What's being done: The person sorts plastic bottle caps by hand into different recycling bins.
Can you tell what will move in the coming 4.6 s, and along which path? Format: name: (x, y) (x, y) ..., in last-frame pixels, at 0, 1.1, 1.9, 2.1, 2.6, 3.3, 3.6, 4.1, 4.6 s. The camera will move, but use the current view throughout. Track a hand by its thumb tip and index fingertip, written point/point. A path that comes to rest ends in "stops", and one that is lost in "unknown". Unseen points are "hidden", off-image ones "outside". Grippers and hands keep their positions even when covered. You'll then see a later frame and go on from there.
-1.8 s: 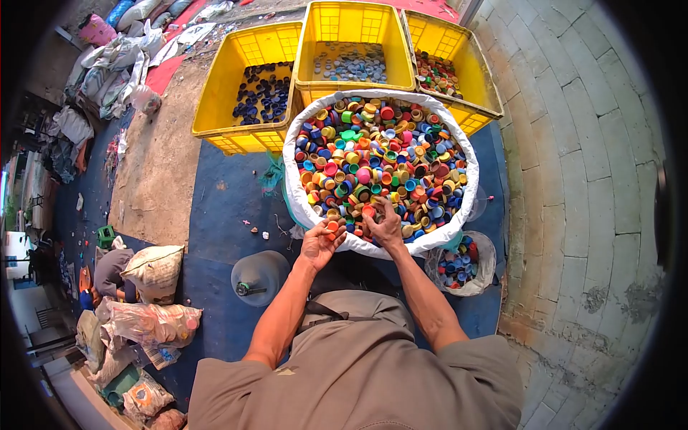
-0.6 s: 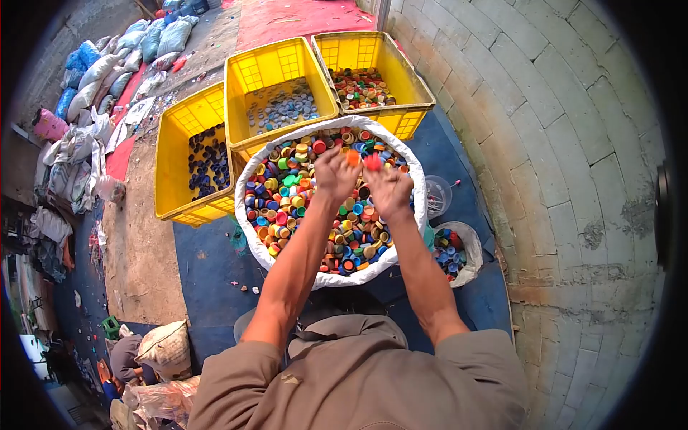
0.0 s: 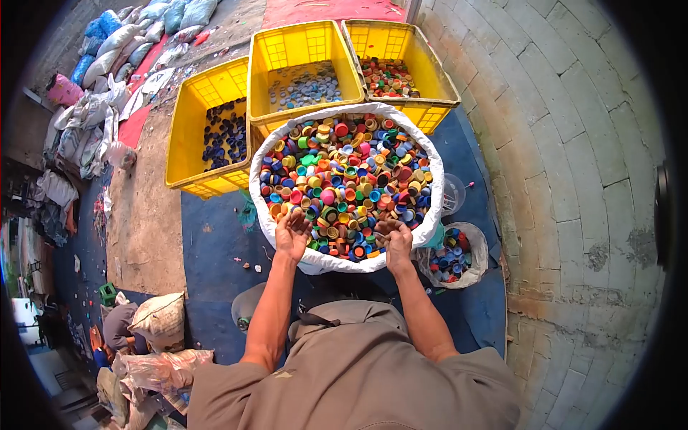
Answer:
bunch of green bottle caps: hidden hidden (372, 219) (380, 246) (364, 266) (360, 255) (359, 251) (356, 243) (352, 251)
green bottle caps: hidden hidden hidden hidden (308, 216) (284, 267) (296, 258) hidden hidden
left hand: (288, 212)/(299, 213) (287, 268)/(291, 268) (306, 234)/(297, 225) (310, 225)/(299, 209) (314, 219)/(305, 205) (284, 252)/(283, 254) (307, 254)/(300, 254) (315, 250)/(309, 244) (313, 243)/(310, 242)
right hand: (389, 232)/(388, 221) (318, 218)/(333, 204) (384, 212)/(375, 207) (393, 235)/(382, 232) (371, 248)/(369, 257) (314, 231)/(315, 224) (314, 230)/(318, 223) (356, 232)/(354, 231) (354, 241)/(346, 233)

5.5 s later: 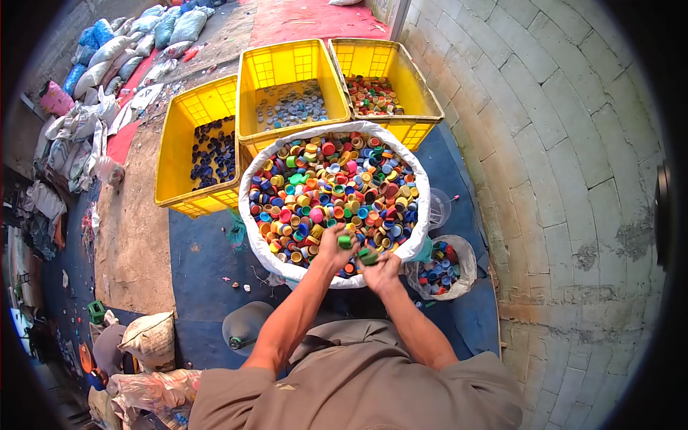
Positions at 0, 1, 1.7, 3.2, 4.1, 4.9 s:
gold bottle caps: hidden hidden hidden (323, 248) (299, 295) (309, 282)
gold bottle caps: hidden (376, 253) (372, 257) (373, 260) (326, 259) (335, 244)
left hand: (342, 223)/(347, 228) (340, 242)/(321, 233) (342, 236)/(327, 232) (325, 256)/(322, 239) (298, 288)/(298, 281) (298, 275)/(306, 266)
right hand: (381, 253)/(371, 243) (378, 266)/(377, 245) (370, 272)/(372, 251) (378, 258)/(372, 252) (320, 262)/(319, 250) (338, 239)/(328, 239)

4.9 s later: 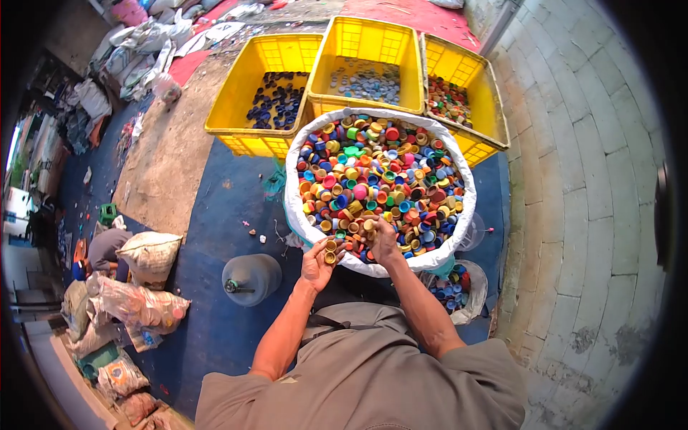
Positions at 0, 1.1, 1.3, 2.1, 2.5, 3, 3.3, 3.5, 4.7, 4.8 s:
light blue bottle caps: hidden hidden hidden hidden (399, 237) (428, 270) (427, 282) (430, 279) (430, 234) (432, 234)
left hand: (323, 242)/(334, 236) (377, 146)/(389, 152) (340, 204)/(344, 207) (339, 252)/(337, 251) (355, 249)/(351, 246) (404, 215)/(409, 195) (402, 212)/(415, 195) (405, 214)/(415, 196) (376, 254)/(369, 252) (376, 256)/(370, 249)
right hand: (374, 222)/(364, 218) (463, 208)/(462, 196) (420, 240)/(426, 232) (377, 242)/(387, 231) (389, 234)/(398, 226) (432, 278)/(430, 263) (430, 286)/(430, 276) (433, 280)/(432, 273) (430, 242)/(439, 219) (431, 242)/(442, 219)

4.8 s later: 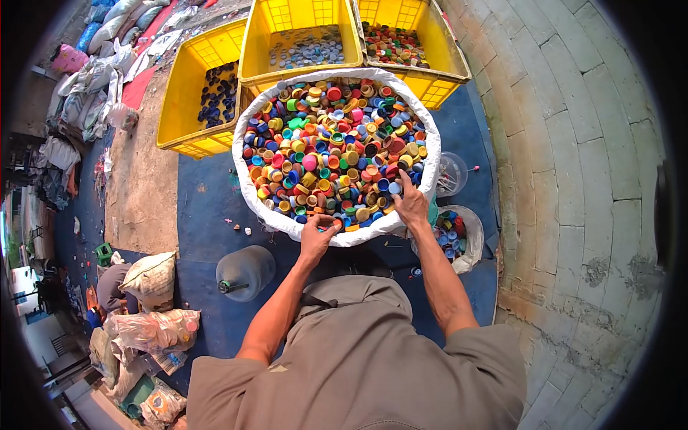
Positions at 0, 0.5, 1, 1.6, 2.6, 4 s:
light blue bottle caps: (394, 188) (389, 208) (372, 218) (366, 211) (362, 221) (352, 215)
light blue bottle caps: hidden hidden hidden (315, 204) (286, 205) (288, 202)
left hand: (337, 225)/(331, 219) (342, 216)/(343, 203) (352, 226)/(345, 208) (302, 193)/(322, 183) (279, 199)/(288, 193) (282, 192)/(291, 193)
right hand: (396, 197)/(402, 170) (385, 213)/(401, 199) (368, 221)/(382, 205) (374, 203)/(360, 194) (368, 202)/(363, 208) (354, 203)/(348, 200)

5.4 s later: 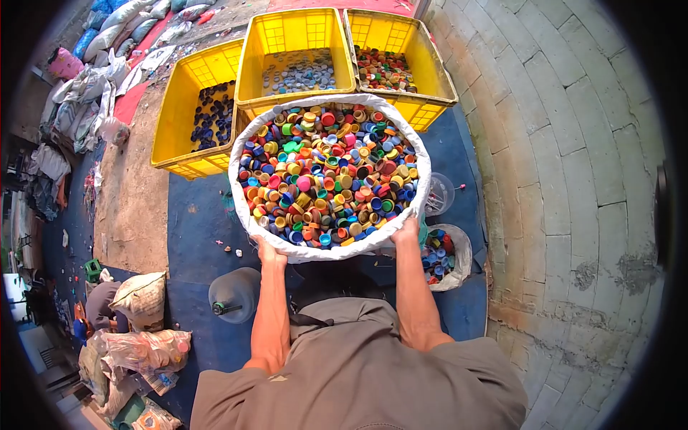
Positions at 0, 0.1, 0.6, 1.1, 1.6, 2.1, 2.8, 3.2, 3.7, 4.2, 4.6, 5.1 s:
left hand: (251, 233)/(265, 227) (244, 233)/(269, 217) (245, 228)/(249, 231) (235, 180)/(233, 190) (226, 187)/(236, 189) (250, 122)/(245, 120) (260, 115)/(258, 124) (254, 133)/(246, 127) (250, 132)/(253, 137) (234, 172)/(226, 180) (226, 196)/(239, 198) (233, 202)/(234, 211)
right hand: (413, 210)/(402, 208) (415, 217)/(409, 209) (420, 212)/(422, 212) (419, 157)/(425, 160) (427, 164)/(424, 169) (380, 104)/(384, 101) (372, 106)/(376, 113) (373, 111)/(377, 107) (379, 109)/(378, 117) (414, 126)/(421, 125) (434, 161)/(425, 164) (261, 125)/(267, 112)

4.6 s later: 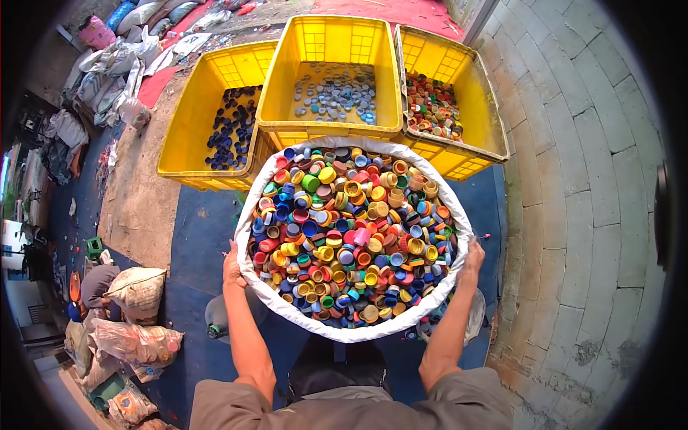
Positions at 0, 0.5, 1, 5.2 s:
left hand: (233, 237)/(248, 240) (240, 248)/(240, 255) (244, 265)/(238, 265) unknown
right hand: (475, 235)/(464, 234) (283, 163)/(292, 146) (294, 221)/(305, 212) unknown

